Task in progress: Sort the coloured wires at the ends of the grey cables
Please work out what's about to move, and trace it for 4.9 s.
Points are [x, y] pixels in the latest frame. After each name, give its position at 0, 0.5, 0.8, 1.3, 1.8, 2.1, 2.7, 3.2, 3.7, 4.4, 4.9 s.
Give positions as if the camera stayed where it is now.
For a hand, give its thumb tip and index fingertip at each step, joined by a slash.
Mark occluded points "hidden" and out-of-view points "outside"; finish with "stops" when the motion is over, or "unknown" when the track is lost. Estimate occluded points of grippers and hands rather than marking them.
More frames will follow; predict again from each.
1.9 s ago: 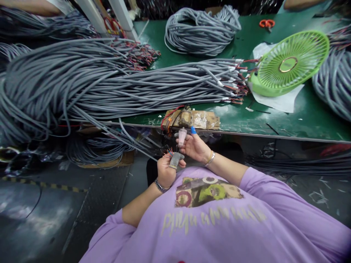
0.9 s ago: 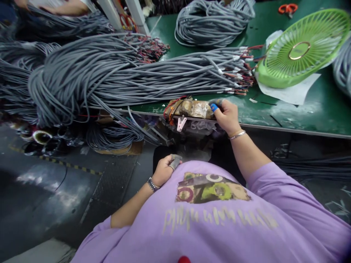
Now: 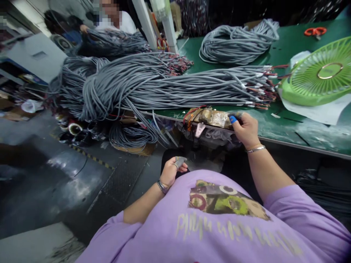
bunch of grey cables with coloured wire ends: hidden hidden hidden hidden hidden hidden [145, 4] [164, 135] [153, 140] [154, 142] [158, 140]
left hand: [185, 159]/[184, 161] [177, 154]/[178, 155] [168, 133]/[169, 129] [169, 112]/[171, 104] [171, 109]/[174, 105] [172, 105]/[172, 100] [152, 11]/[147, 16] [205, 160]/[205, 157] [178, 149]/[183, 157] [189, 166]/[185, 171] [202, 168]/[199, 170]
right hand: [232, 118]/[229, 117] [232, 118]/[230, 118] [232, 117]/[230, 116] [232, 117]/[229, 117] [234, 118]/[230, 118] [234, 118]/[230, 119] [233, 117]/[229, 119] [232, 118]/[230, 118] [231, 119]/[229, 118] [189, 149]/[185, 150] [196, 156]/[193, 158]

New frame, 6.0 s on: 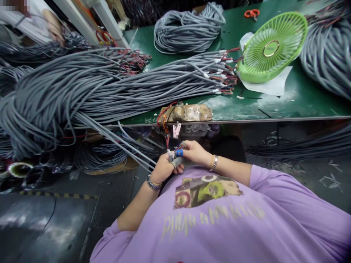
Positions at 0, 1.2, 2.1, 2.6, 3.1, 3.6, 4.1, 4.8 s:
bunch of grey cables with coloured wire ends: [136, 154] [135, 151] [137, 149] [134, 147] [133, 147] [135, 147] [135, 148] [136, 150]
left hand: [186, 158]/[182, 165] [177, 152]/[176, 157] [176, 148]/[175, 152] [174, 149]/[174, 156] [170, 148]/[172, 152] [171, 149]/[172, 155] [174, 150]/[174, 158] [177, 154]/[176, 161]
right hand: [173, 153]/[179, 153] [170, 148]/[176, 148] [171, 144]/[176, 145] [170, 147]/[176, 147] [175, 149]/[181, 151] [174, 146]/[178, 146] [175, 147]/[176, 140] [173, 150]/[175, 142]

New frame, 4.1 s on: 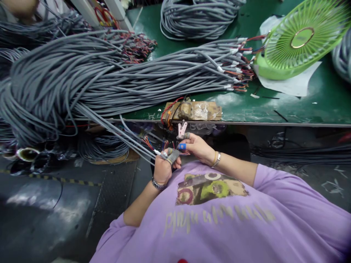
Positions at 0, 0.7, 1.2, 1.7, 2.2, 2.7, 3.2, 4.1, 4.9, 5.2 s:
right hand: [179, 148]/[181, 140] [178, 150]/[180, 141] [179, 148]/[180, 140] [185, 141]/[184, 141] [180, 147]/[183, 147] [178, 148]/[182, 147] [188, 126]/[186, 135] [184, 119]/[179, 127] [183, 122]/[180, 131] [181, 123]/[179, 131]

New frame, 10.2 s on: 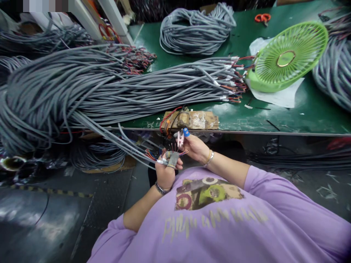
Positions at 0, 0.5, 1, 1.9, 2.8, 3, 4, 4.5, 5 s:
left hand: [176, 154]/[177, 158] [176, 157]/[177, 161] [187, 163]/[185, 172] [180, 161]/[181, 167] [176, 159]/[178, 165] [175, 159]/[176, 163] [174, 160]/[175, 164] [169, 157]/[170, 161] [169, 157]/[169, 161]
right hand: [183, 126]/[178, 136] [183, 136]/[179, 147] [178, 159]/[181, 157] [174, 156]/[179, 157] [172, 156]/[178, 156] [173, 156]/[178, 155] [171, 156]/[175, 150] [173, 157]/[175, 155] [173, 160]/[178, 159]

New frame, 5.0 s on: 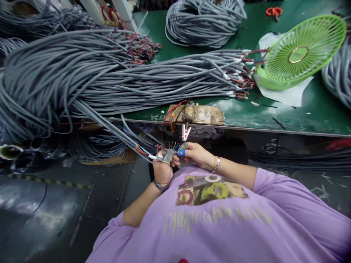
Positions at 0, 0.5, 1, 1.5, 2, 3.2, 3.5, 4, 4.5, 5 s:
bunch of grey cables with coloured wire ends: [137, 148] [140, 144] [144, 144] [142, 145] stops
left hand: [173, 150]/[173, 154] [182, 150]/[182, 154] [185, 147]/[184, 154] [183, 150]/[183, 155] [182, 147]/[183, 152] [179, 145]/[180, 150] [180, 145]/[180, 150] [180, 148]/[180, 152] [178, 149]/[179, 153] [178, 146]/[179, 150]
right hand: [177, 153]/[181, 153] [190, 125]/[185, 137] [189, 120]/[182, 131] [192, 120]/[181, 133] [187, 124]/[182, 131] [190, 124]/[185, 133] [188, 120]/[181, 129] [191, 119]/[182, 131] [189, 124]/[183, 134] [187, 125]/[182, 131]

